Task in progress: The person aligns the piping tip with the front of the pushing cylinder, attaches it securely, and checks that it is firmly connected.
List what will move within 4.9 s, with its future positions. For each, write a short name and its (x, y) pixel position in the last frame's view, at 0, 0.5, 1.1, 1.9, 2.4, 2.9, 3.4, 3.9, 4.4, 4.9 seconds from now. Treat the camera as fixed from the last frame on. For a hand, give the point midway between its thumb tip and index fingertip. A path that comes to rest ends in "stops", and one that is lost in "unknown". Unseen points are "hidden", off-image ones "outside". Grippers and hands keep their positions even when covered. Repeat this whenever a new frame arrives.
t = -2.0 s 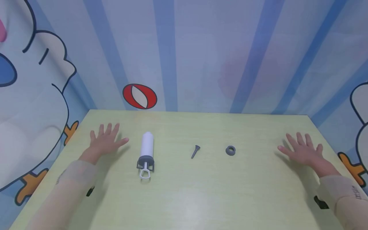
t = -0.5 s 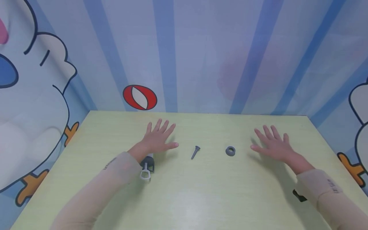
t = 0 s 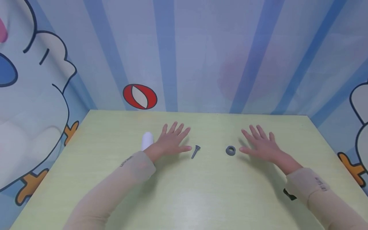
thin gray piping tip: (196, 151) (196, 151) (196, 151) (200, 148) (199, 143) (198, 144) (197, 141) (202, 140) (206, 140) (206, 141)
gray coupler ring: (231, 151) (231, 151) (231, 151) (231, 151) (230, 150) (229, 148) (226, 143) (222, 140) (216, 141) (211, 142)
left hand: (190, 136) (197, 137) (198, 143) (196, 142) (193, 140) (191, 141) (190, 140) (195, 140) (198, 140) (200, 141)
right hand: (237, 137) (228, 140) (224, 142) (224, 146) (225, 148) (224, 146) (221, 142) (217, 139) (212, 140) (208, 141)

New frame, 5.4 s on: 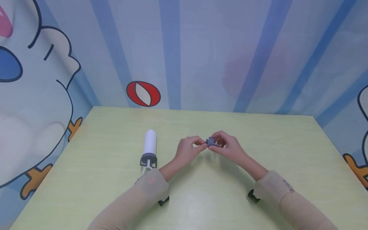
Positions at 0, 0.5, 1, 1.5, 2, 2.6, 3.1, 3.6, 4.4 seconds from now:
left hand: (205, 142) (205, 143) (205, 145) (205, 146) (203, 146) (188, 140) (170, 135) (159, 134) (158, 135)

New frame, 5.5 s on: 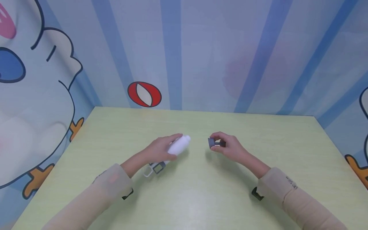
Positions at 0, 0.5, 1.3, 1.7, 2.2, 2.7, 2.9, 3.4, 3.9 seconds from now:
white piping cylinder with plunger: (170, 155) (173, 158) (176, 161) stops
thin gray piping tip: (217, 144) (213, 146) (208, 150) stops
gray coupler ring: (211, 142) (207, 145) (202, 151) stops
left hand: (180, 143) (186, 150) (188, 153) stops
right hand: (207, 141) (204, 144) (199, 149) (198, 150) (199, 151) (200, 153) (199, 151) (200, 152) (199, 147)

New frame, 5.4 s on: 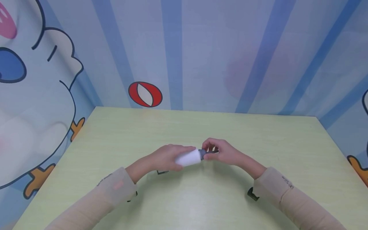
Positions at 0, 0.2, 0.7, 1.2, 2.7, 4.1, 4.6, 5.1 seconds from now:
thin gray piping tip: (210, 153) (211, 153) (211, 153) (211, 153) (212, 152) (212, 158) (212, 159) (207, 160)

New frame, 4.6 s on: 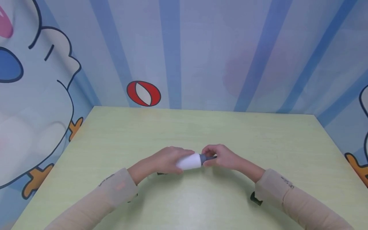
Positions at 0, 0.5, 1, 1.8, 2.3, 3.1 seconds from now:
white piping cylinder with plunger: (175, 164) (171, 160) (168, 149) (165, 137) (164, 135) (164, 134)
thin gray piping tip: (210, 158) (205, 158) (199, 149) (193, 138) (192, 135) (191, 134)
gray coupler ring: (203, 159) (199, 159) (193, 149) (188, 138) (186, 136) (186, 135)
left hand: (188, 158) (184, 157) (180, 147) (176, 136) (174, 134) (173, 133)
right hand: (200, 157) (197, 156) (192, 147) (187, 137) (185, 134) (186, 133)

